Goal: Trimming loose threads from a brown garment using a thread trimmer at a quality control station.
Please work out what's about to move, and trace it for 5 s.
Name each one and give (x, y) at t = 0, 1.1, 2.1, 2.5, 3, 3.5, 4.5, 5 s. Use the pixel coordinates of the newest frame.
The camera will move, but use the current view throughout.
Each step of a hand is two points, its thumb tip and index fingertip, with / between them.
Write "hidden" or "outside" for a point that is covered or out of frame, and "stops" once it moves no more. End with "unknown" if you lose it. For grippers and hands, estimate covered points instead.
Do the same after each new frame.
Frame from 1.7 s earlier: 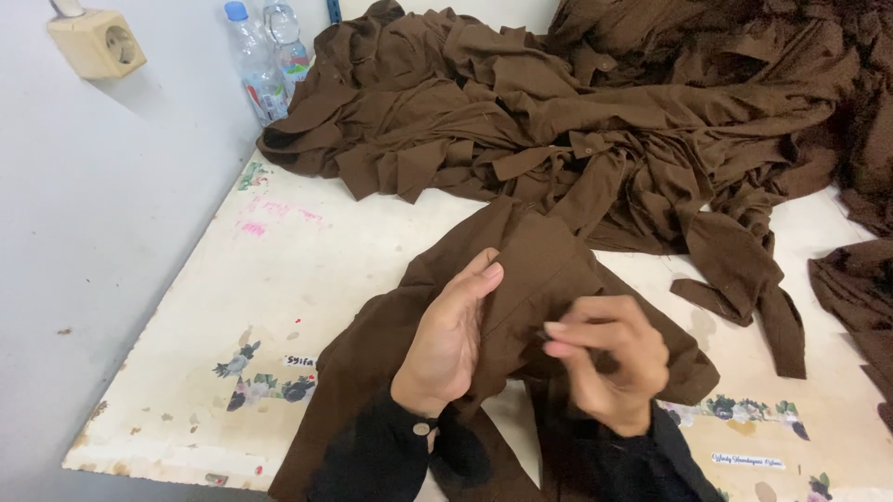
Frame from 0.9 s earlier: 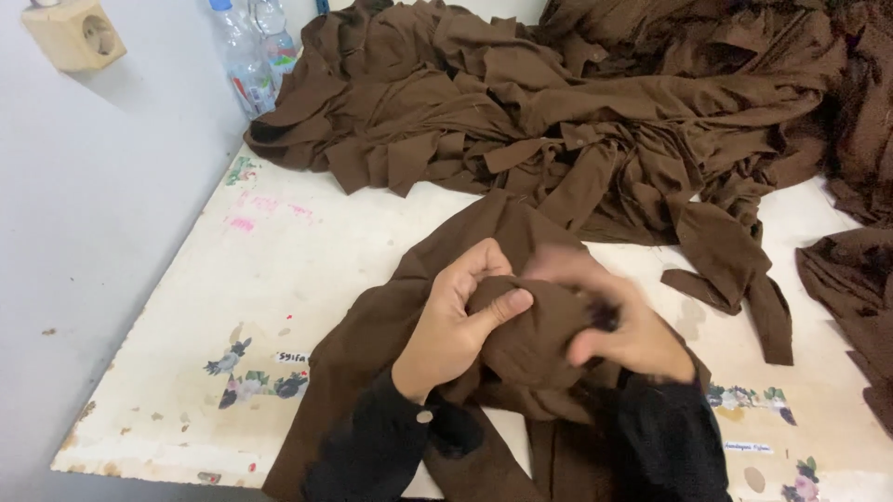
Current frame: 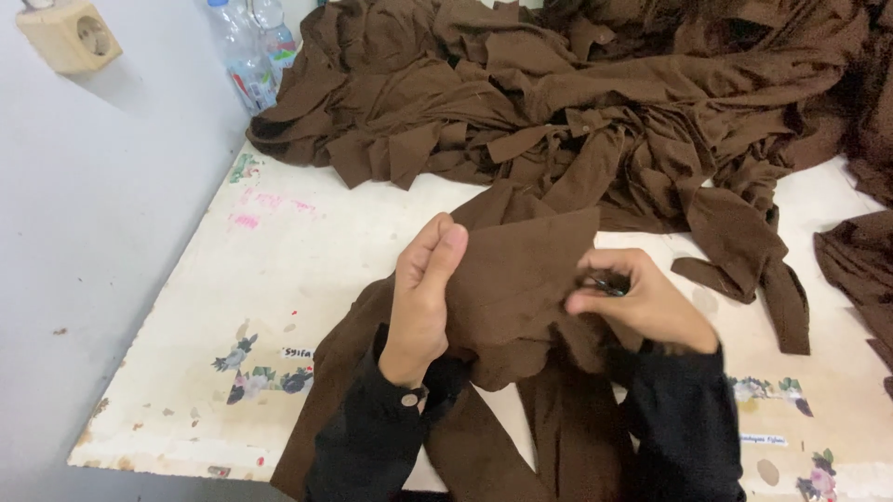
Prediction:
brown button-up shirt: (502, 314) (517, 320) (511, 280) (512, 277) (519, 314) stops
black and teal thread trimmer: (607, 283) (669, 325) (591, 311) (600, 308) (626, 345) (587, 355) (654, 306) (640, 340)
left hand: (456, 228)/(457, 268) (535, 277)/(499, 296) (548, 299)/(549, 289) (552, 302)/(558, 296) (506, 258)/(509, 270) (526, 278)/(512, 298) (491, 277)/(489, 246) (508, 263)/(526, 284)
right hand: (560, 308)/(568, 298) (610, 309)/(628, 279) (565, 309)/(591, 282) (568, 303)/(575, 298) (575, 316)/(564, 329) (566, 303)/(542, 311) (580, 271)/(591, 258) (613, 301)/(587, 311)

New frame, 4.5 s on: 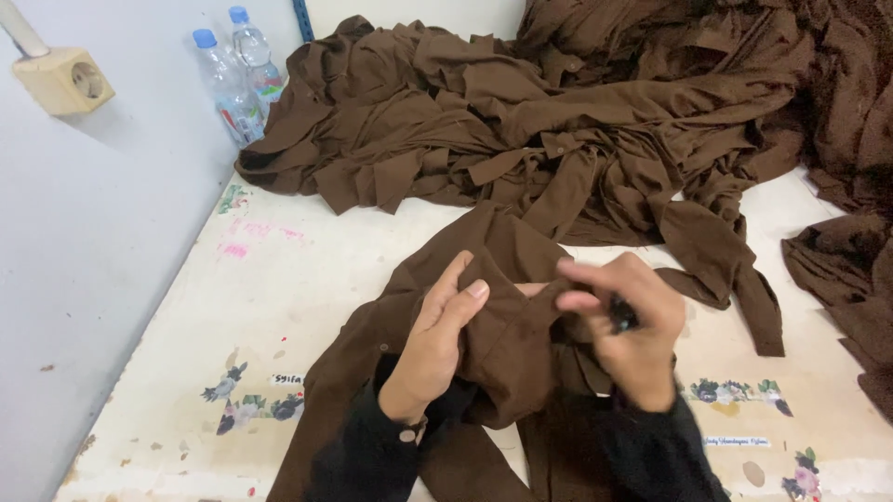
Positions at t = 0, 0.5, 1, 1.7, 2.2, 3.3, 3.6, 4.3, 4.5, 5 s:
brown button-up shirt: (502, 328) (497, 331) (492, 332) (509, 332) (501, 331) (513, 324) (535, 322) (473, 347) (469, 357) (457, 383)
black and teal thread trimmer: (619, 312) (610, 345) (590, 307) (608, 324) (609, 317) (679, 254) (836, 316) (594, 473) outside (608, 467)
left hand: (470, 292)/(469, 263) (482, 278)/(501, 298) (477, 286)/(481, 304) (504, 302)/(499, 323) (490, 291)/(494, 303) (497, 281)/(466, 313) (466, 349)/(468, 323) (335, 332)/(318, 257) (470, 485)/(437, 408) (401, 459)/(407, 483)
right hand: (551, 283)/(560, 270) (584, 310)/(560, 320) (565, 306)/(582, 277) (554, 298)/(552, 305) (588, 298)/(568, 302) (635, 231)/(625, 249) (795, 285)/(794, 294) (564, 439)/(562, 433) (540, 466)/(526, 468) (579, 451)/(576, 446)

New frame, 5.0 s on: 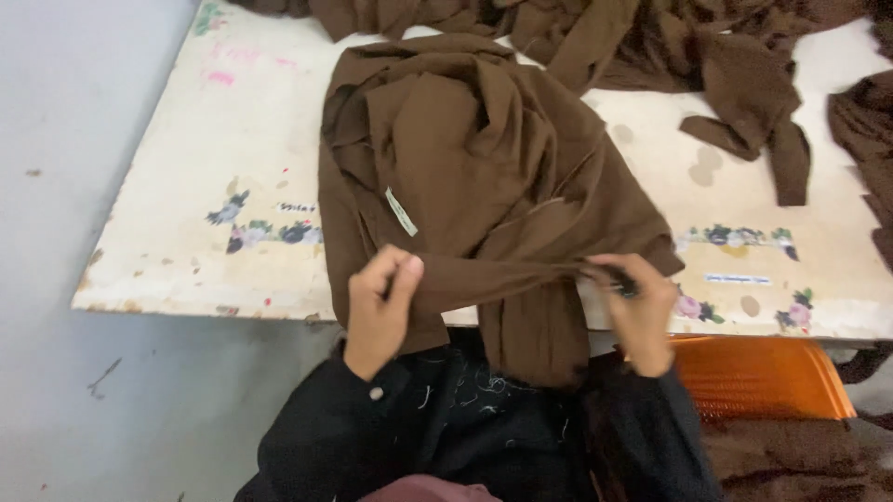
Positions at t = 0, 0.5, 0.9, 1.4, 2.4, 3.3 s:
brown button-up shirt: (474, 195) (460, 210) (458, 202) (441, 195) (443, 199) (450, 214)
black and teal thread trimmer: (617, 280) (683, 299) (558, 325) (453, 287) (437, 306) (595, 345)
left hand: (417, 257)/(422, 282) (363, 249)/(362, 277) (415, 273)/(421, 297) (414, 271)/(419, 290) (412, 282)/(402, 310) (404, 277)/(405, 302)
right hand: (590, 269)/(588, 262) (638, 304)/(637, 296) (504, 303)/(504, 292) (419, 289)/(424, 284) (417, 299)/(419, 291) (566, 319)/(560, 328)

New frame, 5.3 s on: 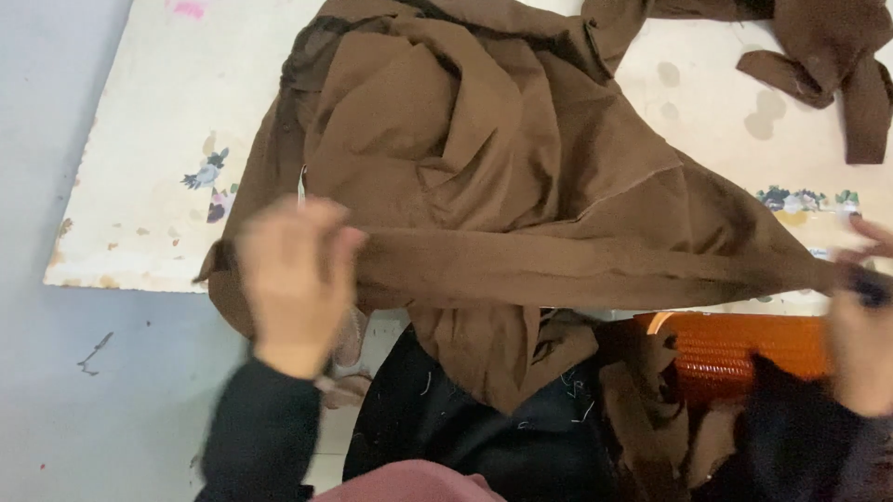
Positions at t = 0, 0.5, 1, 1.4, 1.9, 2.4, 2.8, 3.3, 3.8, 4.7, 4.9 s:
brown button-up shirt: (481, 188) (472, 191) (470, 191) (480, 188) (467, 175) (482, 36) (509, 14) (528, 117) (522, 130) (511, 143) (504, 150)
black and teal thread trimmer: (868, 286) (705, 242) (705, 240) (858, 322) (766, 252) (752, 136) (848, 124) (714, 194) (577, 265) (572, 301) (576, 320)
left hand: (349, 228)/(337, 214) (476, 257)/(476, 263) (321, 257)/(327, 263) (345, 274)/(297, 209) (370, 270)/(305, 238) (412, 46)/(392, 32) (407, 17)/outside (336, 211)/(346, 218) (304, 214)/(342, 230) (431, 284)/(425, 249) (425, 290)/(420, 257)
right hand: (846, 245)/(848, 230) (696, 228)/(693, 215) (700, 235)/(695, 217) (809, 299)/(827, 266) (737, 261)/(717, 219) (746, 144)/(749, 106) (833, 133)/(833, 106) outside/(886, 208) (546, 275)/(548, 231) (569, 301)/(558, 274) (564, 313)/(558, 280)

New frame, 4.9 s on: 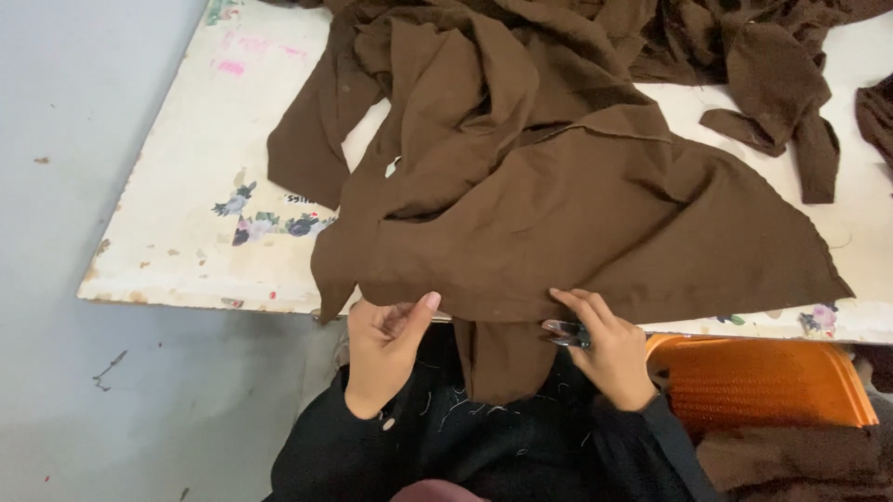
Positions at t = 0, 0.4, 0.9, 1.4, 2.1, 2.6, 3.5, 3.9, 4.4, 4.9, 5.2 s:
brown button-up shirt: (502, 181) (498, 178) (496, 179) (486, 185) (480, 193) (482, 209) (481, 208) (475, 208) (456, 198) (437, 200) (430, 198)
black and teal thread trimmer: (569, 333) (589, 333) (758, 352) (820, 369) (870, 381) outside (825, 383) (814, 381) (703, 356) (647, 356) (651, 354)
left hand: (435, 296)/(431, 267) (382, 290)/(375, 272) (298, 276)/(282, 303) (271, 279)/(255, 312) (252, 288)/(218, 286) (252, 314)/(213, 310) (385, 286)/(364, 254) (372, 285)/(353, 254) (495, 302)/(499, 266) (569, 344)/(569, 348) (556, 349)/(560, 352)
right hand: (559, 328)/(551, 297) (591, 326)/(580, 287) (762, 338)/(758, 310) (806, 371)/(804, 335) (822, 361)/(842, 345) (883, 387)/outside (815, 349)/(838, 345) (798, 355)/(847, 360) (652, 332)/(647, 319) (583, 331)/(585, 330) (636, 367)/(630, 291)

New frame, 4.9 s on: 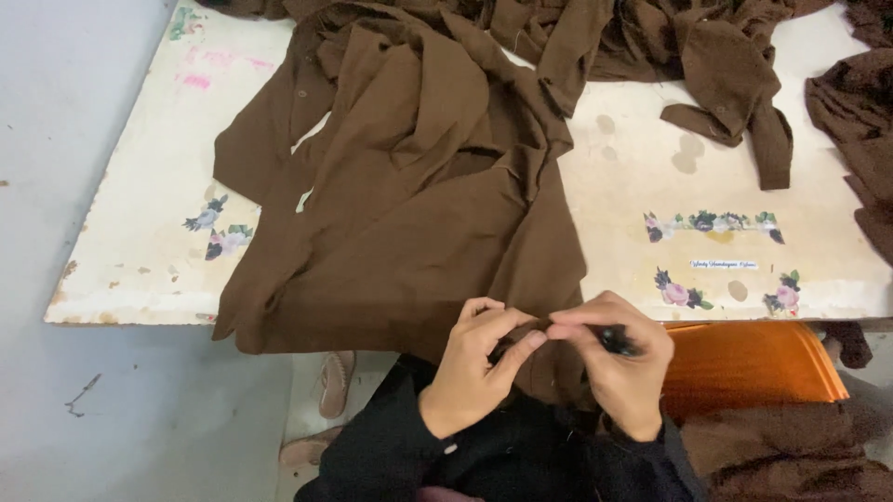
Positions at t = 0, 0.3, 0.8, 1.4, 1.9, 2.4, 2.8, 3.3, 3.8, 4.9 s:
black and teal thread trimmer: (614, 340) (618, 338) (595, 354) (601, 349) (591, 352) (615, 359) (656, 354) (653, 347) (656, 343) (636, 329)
left hand: (540, 335)/(542, 339) (528, 340)/(533, 344) (529, 337)/(518, 360) (516, 354)/(537, 376) (526, 353)/(539, 381) (524, 347)/(546, 383) (536, 340)/(515, 356) (528, 325)/(543, 327) (505, 328)/(523, 289) (531, 329)/(543, 333)
right hand: (553, 321)/(554, 319) (603, 351)/(596, 280) (569, 352)/(571, 326) (589, 355)/(577, 329) (571, 359)/(575, 340) (586, 398)/(595, 331) (621, 331)/(632, 357) (626, 333)/(630, 349) (626, 329)/(628, 342) (605, 318)/(619, 354)

